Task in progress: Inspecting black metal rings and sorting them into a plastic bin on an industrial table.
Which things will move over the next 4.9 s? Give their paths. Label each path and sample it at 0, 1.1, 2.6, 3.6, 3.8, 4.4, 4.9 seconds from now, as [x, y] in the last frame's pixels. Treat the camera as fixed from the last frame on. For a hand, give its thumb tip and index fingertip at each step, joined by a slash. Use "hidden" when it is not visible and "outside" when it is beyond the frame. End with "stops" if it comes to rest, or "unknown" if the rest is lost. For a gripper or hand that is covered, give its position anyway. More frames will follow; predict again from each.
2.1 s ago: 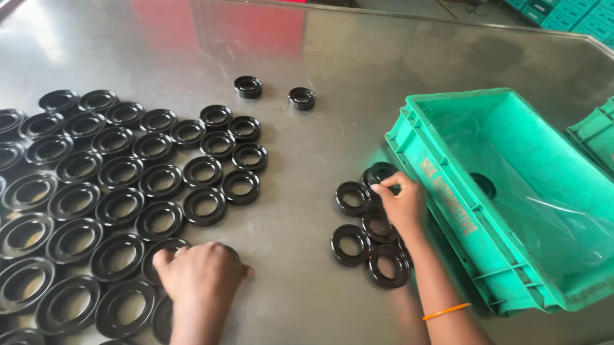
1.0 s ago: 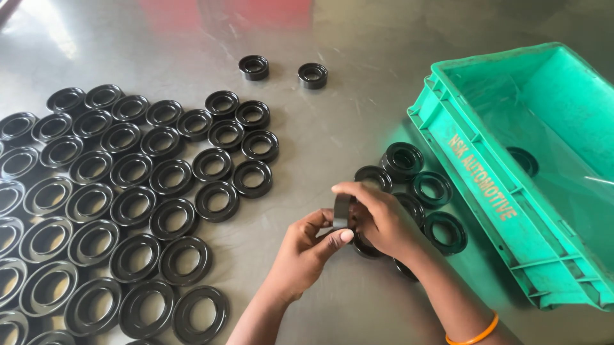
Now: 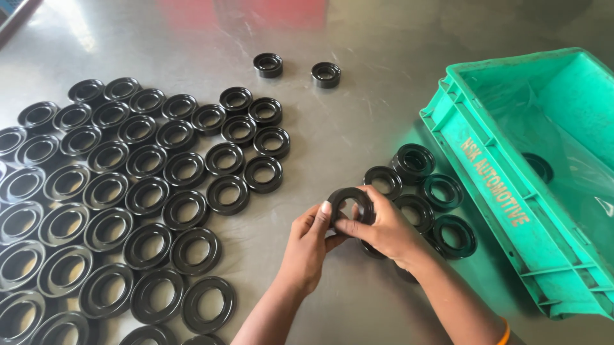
black metal ring: [349, 211] [364, 175] [377, 179] stops
black metal ring: [263, 173] [254, 174] [348, 214] [345, 206] [347, 207] [321, 218] [378, 211]
left hand: [325, 205]/[345, 208] [285, 200]/[271, 171] [345, 228]/[352, 226] [322, 205]/[346, 210] [324, 206]/[345, 207] [279, 199]/[328, 196] [280, 210]/[263, 196]
right hand: [340, 223]/[342, 200] [353, 195]/[367, 193] [357, 204]/[341, 181] [358, 188]/[349, 200] [340, 213]/[348, 204] [318, 238]/[309, 203] [372, 234]/[387, 228]

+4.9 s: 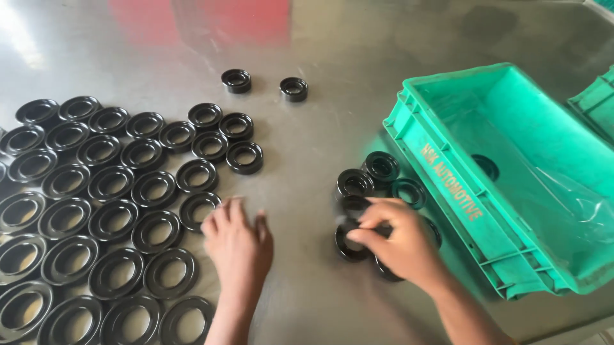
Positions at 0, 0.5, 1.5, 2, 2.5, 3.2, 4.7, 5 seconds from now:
black metal ring: [359, 212] [408, 190] [422, 195] stops
black metal ring: [201, 211] [231, 206] [335, 213] [324, 228] [328, 219] [310, 227] [402, 219] [402, 219]
black metal ring: [187, 323] [187, 323] [187, 323] [187, 323] [187, 323] [187, 323] [329, 245] [325, 244]
left hand: [265, 214]/[248, 201] [243, 222]/[238, 210] [338, 239]/[334, 232] [324, 227]/[328, 231] [315, 212]/[327, 220] [265, 206]/[319, 202] [328, 261]/[328, 257] [332, 266]/[330, 258]
right hand: [354, 234]/[368, 228] [402, 196]/[410, 197] [331, 224]/[326, 200] [338, 219]/[319, 197] [340, 200]/[327, 215] [300, 256]/[297, 212] [315, 242]/[315, 220] [329, 230]/[319, 213]

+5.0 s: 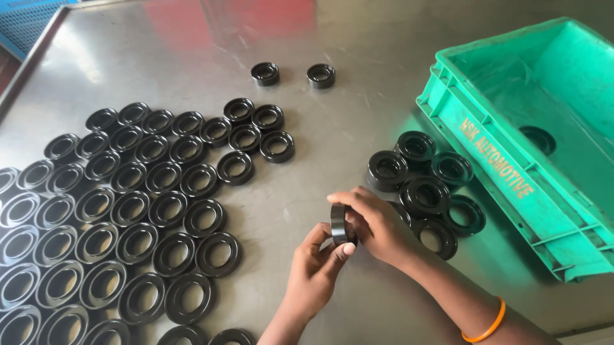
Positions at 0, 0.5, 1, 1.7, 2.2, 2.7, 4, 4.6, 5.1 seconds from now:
black metal ring: [341, 225] [324, 218] [337, 218] [316, 238] [385, 229] [368, 212] [367, 201] stops
black metal ring: [230, 339] [230, 339] [230, 339] [230, 339] hidden hidden [323, 214] [308, 216] [323, 215]
left hand: [350, 247]/[348, 239] [302, 221]/[324, 222] [310, 220]/[336, 218] [276, 225]/[317, 219] unknown
right hand: [345, 212]/[333, 196] [344, 220]/[328, 205] [332, 227]/[334, 214] [324, 271]/[312, 256] [375, 255]/[389, 248] [358, 239]/[368, 223] [324, 221]/[314, 206] [318, 221]/[308, 204] [316, 220]/[319, 213]

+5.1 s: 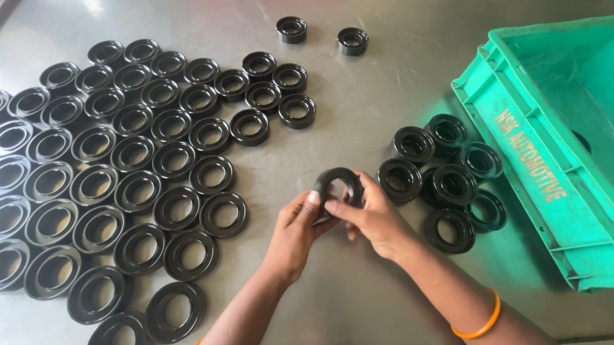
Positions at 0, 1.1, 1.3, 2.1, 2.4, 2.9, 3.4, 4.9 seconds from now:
black metal ring: [340, 192] [444, 234] [497, 232] [494, 208] stops
black metal ring: [224, 215] [214, 222] [212, 223] [328, 202] [332, 205] [341, 218] [325, 199] [449, 237]
left hand: [312, 194]/[334, 191] [251, 204]/[225, 223] [244, 230]/[215, 240] [333, 228]/[325, 216] [337, 230]/[335, 224] [342, 236]/[344, 228] [299, 196]/[321, 197] [319, 211]/[335, 214]
right hand: [333, 197]/[336, 189] [436, 258]/[455, 255] [481, 248]/[502, 252] [329, 209]/[322, 187] [342, 201]/[328, 184] [346, 212]/[330, 182] [342, 207]/[329, 186] [429, 268]/[445, 262]

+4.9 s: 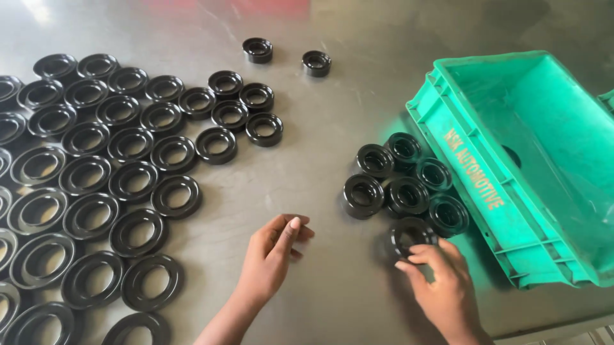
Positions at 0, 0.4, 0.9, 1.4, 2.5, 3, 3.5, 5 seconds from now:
black metal ring: [264, 128] [266, 128] [294, 186] [298, 195] [304, 199] [263, 201] [288, 213] [376, 233]
black metal ring: [216, 145] [216, 145] [216, 145] [216, 145] [216, 145] [216, 145] [216, 145] [312, 208]
left hand: [294, 219]/[308, 222] [272, 150]/[268, 124] [295, 201]/[294, 203] [309, 219]/[310, 214] [283, 195]/[305, 200] [226, 188]/[276, 180] [265, 189]/[283, 201] [315, 228]/[314, 220]
right hand: [396, 268]/[410, 261] [402, 257]/[412, 242] [312, 191]/[307, 184] [309, 207]/[297, 186] [316, 185]/[305, 190] [281, 236]/[269, 213] [289, 247]/[296, 236] [327, 204]/[308, 177]

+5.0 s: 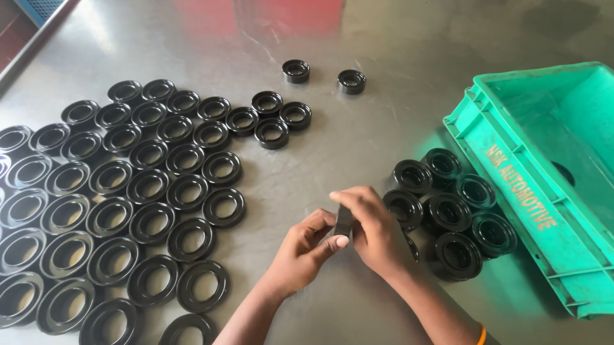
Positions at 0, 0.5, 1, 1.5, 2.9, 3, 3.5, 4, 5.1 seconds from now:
black metal ring: [343, 220] [346, 216] [340, 212] [305, 222] [403, 245] [404, 246] [412, 246] stops
black metal ring: [224, 207] [224, 207] [224, 207] [224, 207] [275, 192] [299, 201] [328, 213] [333, 213] [328, 206]
left hand: [345, 240]/[345, 233] [348, 238]/[345, 234] [316, 209]/[339, 215] [265, 203]/[313, 196] [277, 200]/[269, 201] [294, 200]/[288, 204] [332, 228]/[331, 227] [339, 236]/[340, 228] [302, 200]/[326, 204]
right hand: [357, 217]/[339, 190] [346, 217]/[335, 203] [353, 203]/[340, 200] [322, 250]/[308, 231] [382, 260]/[397, 249] [376, 245]/[388, 227] [334, 203]/[323, 187] [334, 215]/[325, 199] [324, 223]/[328, 197]

